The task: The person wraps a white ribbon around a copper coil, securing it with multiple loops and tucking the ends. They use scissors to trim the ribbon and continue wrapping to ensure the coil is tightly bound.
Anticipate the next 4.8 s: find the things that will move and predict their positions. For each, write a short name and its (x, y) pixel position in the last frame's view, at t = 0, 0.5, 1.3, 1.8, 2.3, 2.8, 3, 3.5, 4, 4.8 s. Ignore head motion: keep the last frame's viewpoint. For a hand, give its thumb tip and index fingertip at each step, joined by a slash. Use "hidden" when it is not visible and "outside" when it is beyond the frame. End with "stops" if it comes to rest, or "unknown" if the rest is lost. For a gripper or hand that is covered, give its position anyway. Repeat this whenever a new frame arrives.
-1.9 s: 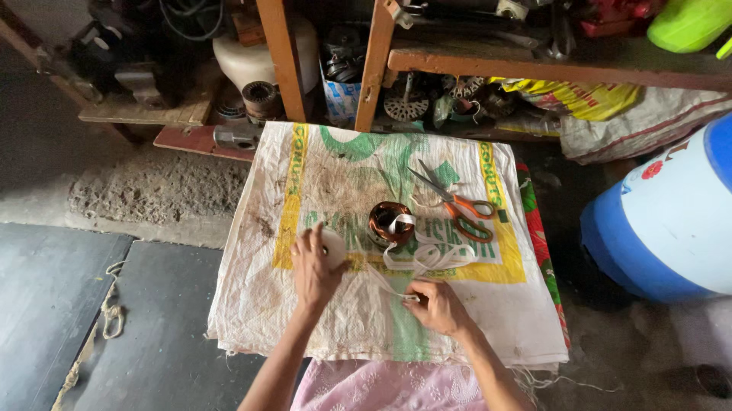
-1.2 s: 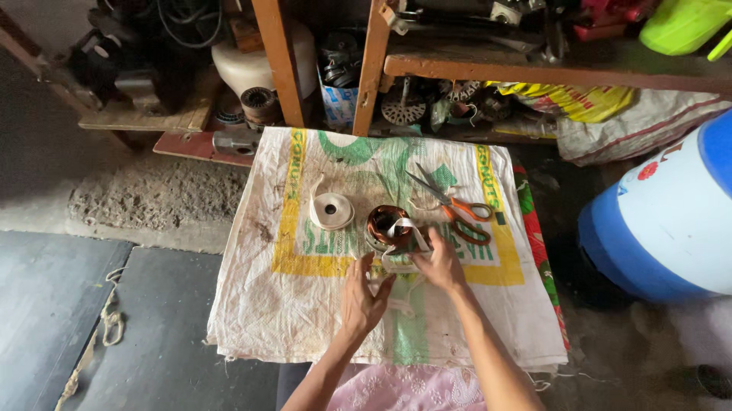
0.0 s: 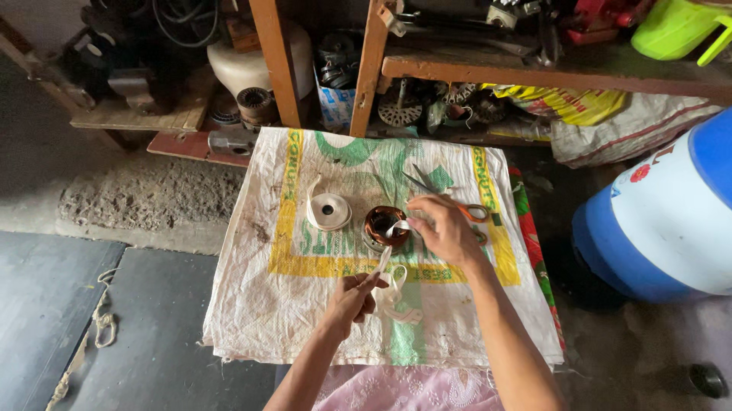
white ribbon strip: (389, 253) (382, 258) (417, 206) (387, 254) (389, 226) (411, 213) (392, 234) (389, 250) (392, 212) (388, 246)
left hand: (375, 275)/(384, 286) (378, 271)/(389, 284) (394, 276)/(389, 273) (388, 261)/(392, 273) (395, 262)/(393, 270) (391, 257)/(398, 263) (393, 258)/(398, 265) (394, 257)/(398, 265) (387, 267)/(382, 264) (387, 270)/(380, 265)
right hand: (408, 219)/(408, 209) (394, 219)/(391, 222) (497, 118)/(502, 125) (400, 235)/(389, 227) (394, 173)/(398, 179) (444, 160)/(449, 143) (398, 223)/(383, 210) (396, 219)/(390, 220) (403, 142)/(398, 145) (387, 222)/(382, 216)

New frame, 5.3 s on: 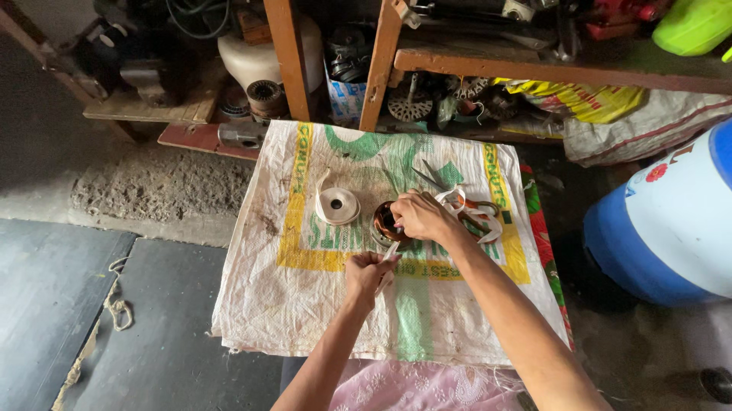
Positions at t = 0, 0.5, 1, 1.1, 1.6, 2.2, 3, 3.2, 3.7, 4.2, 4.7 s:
white ribbon strip: (392, 249) (392, 248) (398, 225) (397, 225) (396, 218) (397, 219) (399, 221) (399, 220) (401, 217) (397, 259) (393, 259)
left hand: (395, 259)/(389, 265) (394, 250)/(395, 260) (397, 247)/(398, 254) (396, 247)/(397, 254) (398, 247)/(397, 259) (399, 246)/(401, 258) (395, 242)/(392, 244) (396, 240)/(398, 244) (399, 243)/(395, 236) stops
right hand: (406, 223)/(405, 221) (401, 227)/(405, 224) (397, 210)/(403, 209) (396, 210)/(402, 211) (389, 236)/(399, 219) (391, 206)/(401, 200) (395, 217)/(406, 215) (394, 208)/(403, 209) (397, 205)/(403, 206) (405, 306)/(408, 297) (403, 253)/(404, 244)

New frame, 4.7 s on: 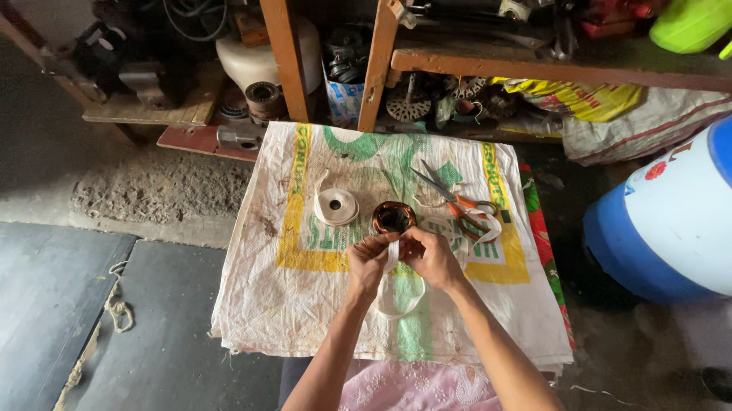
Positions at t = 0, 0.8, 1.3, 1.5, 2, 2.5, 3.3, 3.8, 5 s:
white ribbon strip: (391, 260) (395, 247) (398, 244) (414, 273) (414, 272) (415, 273) (416, 267) stops
left hand: (393, 244)/(396, 236) (393, 245)/(395, 251) (397, 249)/(403, 249) (395, 252)/(404, 249) (402, 244)/(396, 246) (404, 244)/(394, 247) (397, 255)/(398, 239) (407, 250)/(395, 236) (399, 251)/(401, 247)
right hand: (401, 254)/(401, 245) (403, 258)/(406, 249) (402, 254)/(403, 250) (397, 249)/(397, 245) (397, 241)/(395, 237) (395, 238)/(402, 230) (392, 233)/(402, 225) (403, 239)/(397, 224) (408, 231)/(405, 225)

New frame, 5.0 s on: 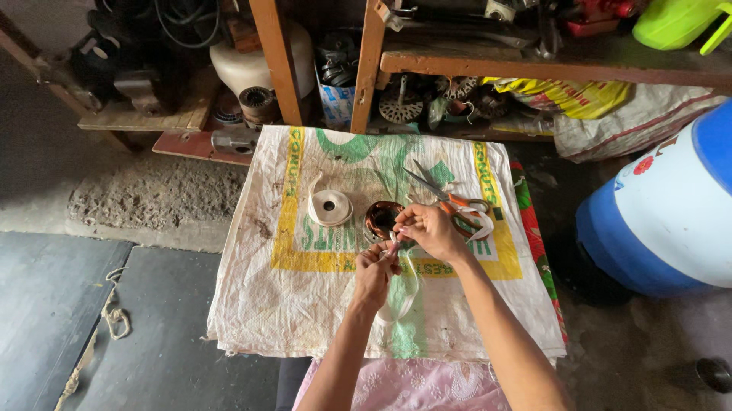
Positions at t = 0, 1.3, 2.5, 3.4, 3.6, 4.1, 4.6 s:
white ribbon strip: (408, 263) (407, 263) (403, 260) (407, 278) stops
left hand: (393, 249)/(396, 245) (390, 259)/(391, 258) (399, 252)/(400, 259) (392, 260)/(396, 256) (394, 262)/(397, 259) stops

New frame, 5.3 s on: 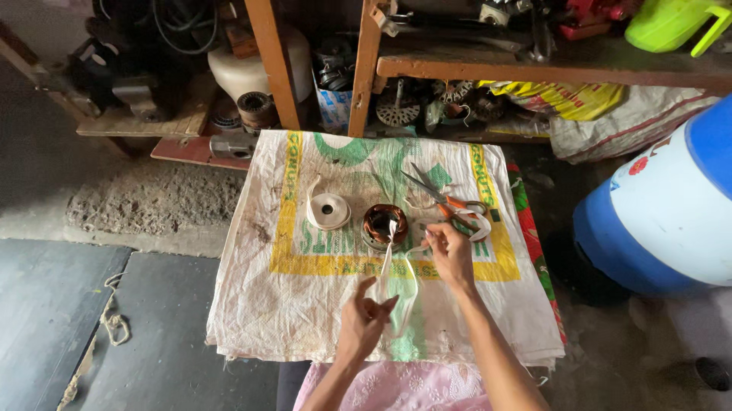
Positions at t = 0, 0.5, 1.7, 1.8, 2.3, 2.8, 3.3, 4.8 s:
white ribbon strip: (390, 253) (389, 247) (393, 248) (394, 248) (394, 251) (400, 268) stops
left hand: (389, 303)/(377, 279) (374, 261)/(367, 254) (395, 253)/(399, 257) (395, 254)/(399, 261) (397, 256)/(398, 264) (395, 262)/(399, 259) (391, 268)/(397, 261) (399, 251)/(402, 247)
right hand: (429, 232)/(429, 229) (406, 238)/(407, 222) (390, 234)/(390, 231) (390, 235)/(390, 230) (389, 237)/(389, 230) (390, 230)/(395, 230) (390, 228)/(395, 230) (400, 236)/(399, 234)

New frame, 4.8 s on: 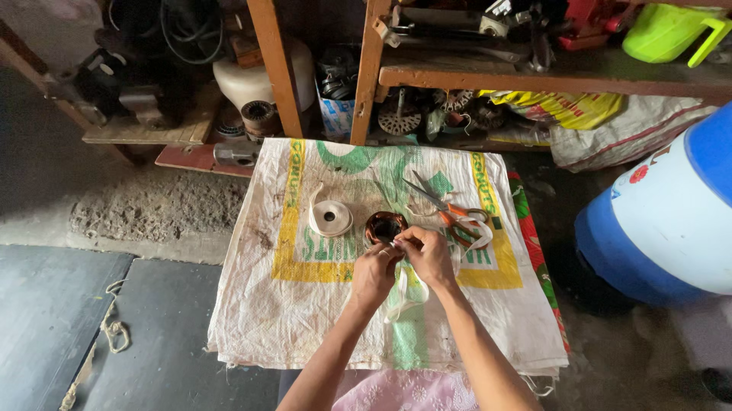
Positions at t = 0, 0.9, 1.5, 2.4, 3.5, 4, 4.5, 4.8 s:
left hand: (398, 256)/(401, 252) (397, 247)/(394, 241) (394, 248)/(397, 240) (390, 249)/(395, 241) (389, 240)/(387, 222) stops
right hand: (399, 241)/(398, 239) (398, 258)/(404, 239) (404, 251)/(405, 247) (400, 248)/(396, 236) stops

